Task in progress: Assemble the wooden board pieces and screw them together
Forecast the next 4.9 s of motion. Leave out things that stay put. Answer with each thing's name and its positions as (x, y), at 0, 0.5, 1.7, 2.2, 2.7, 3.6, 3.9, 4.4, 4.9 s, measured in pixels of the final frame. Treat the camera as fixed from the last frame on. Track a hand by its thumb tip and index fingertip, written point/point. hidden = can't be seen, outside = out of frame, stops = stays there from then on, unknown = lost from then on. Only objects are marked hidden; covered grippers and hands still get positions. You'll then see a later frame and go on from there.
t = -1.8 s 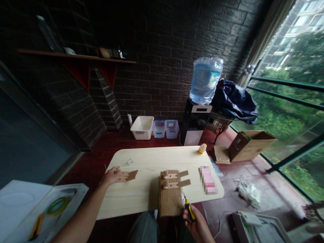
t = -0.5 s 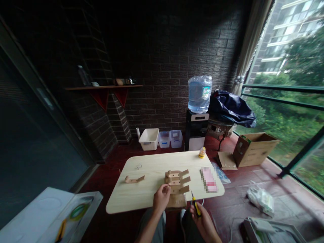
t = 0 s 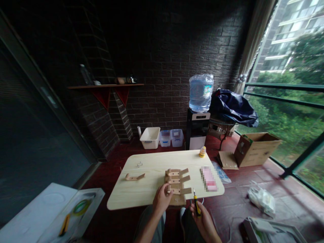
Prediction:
yellow and black screwdriver: (196, 202) (196, 190) (196, 184) (194, 186) (191, 184) stops
bent wooden hook piece: (179, 191) (177, 190) (179, 181) (177, 186) (177, 183) stops
left hand: (171, 191)/(169, 185) (166, 195)/(166, 189) (167, 187)/(167, 179) (168, 191)/(170, 185) (168, 188)/(168, 181) (167, 185)/(166, 180) stops
right hand: (198, 204)/(195, 205) (189, 194)/(191, 193) (190, 183)/(188, 187) (187, 184)/(187, 191) (186, 183)/(185, 188) stops

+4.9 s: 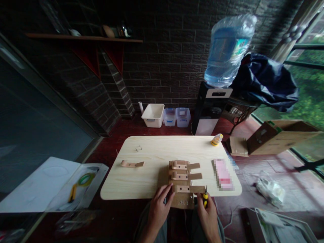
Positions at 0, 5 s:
yellow and black screwdriver: (206, 196) (228, 201)
left hand: (172, 194)/(172, 184) (131, 143)/(131, 144)
right hand: (199, 197)/(198, 197) (217, 193)/(219, 203)

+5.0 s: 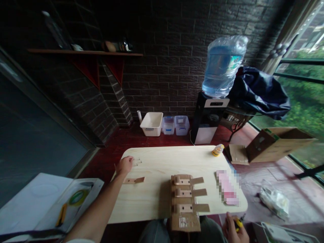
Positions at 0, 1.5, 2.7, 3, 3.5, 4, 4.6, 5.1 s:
yellow and black screwdriver: (239, 223) outside (188, 225) (186, 226) (183, 227) (183, 227) (184, 225) (187, 226)
bent wooden hook piece: (190, 208) (190, 208) (190, 210) (190, 211) (190, 212) (189, 212) (190, 213) (191, 216)
left hand: (133, 158)/(133, 159) outside/(176, 242) (177, 221)/(175, 213) (176, 221)/(176, 214) (175, 221)/(175, 214) (175, 221)/(175, 214) (176, 219)/(177, 212) (180, 220)/(178, 212)
right hand: (226, 214)/(229, 225) outside (184, 225)/(183, 220) (182, 226)/(181, 218) (183, 229)/(179, 221) (183, 230)/(178, 222) (183, 226)/(179, 221) (187, 229)/(183, 220)

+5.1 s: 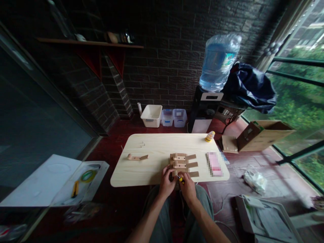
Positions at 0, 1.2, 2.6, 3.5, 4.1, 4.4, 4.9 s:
yellow and black screwdriver: (181, 179) (209, 191) (200, 184) (196, 180) (194, 176) (189, 173) (187, 174)
left hand: (176, 176)/(175, 171) (177, 189)/(175, 187) (183, 182)/(183, 176) stops
right hand: (181, 180)/(178, 176) (205, 193)/(204, 190) (199, 188)/(197, 184) (195, 183)/(194, 180) (191, 181)/(191, 181) (188, 177)/(188, 178) (186, 177)/(186, 177)

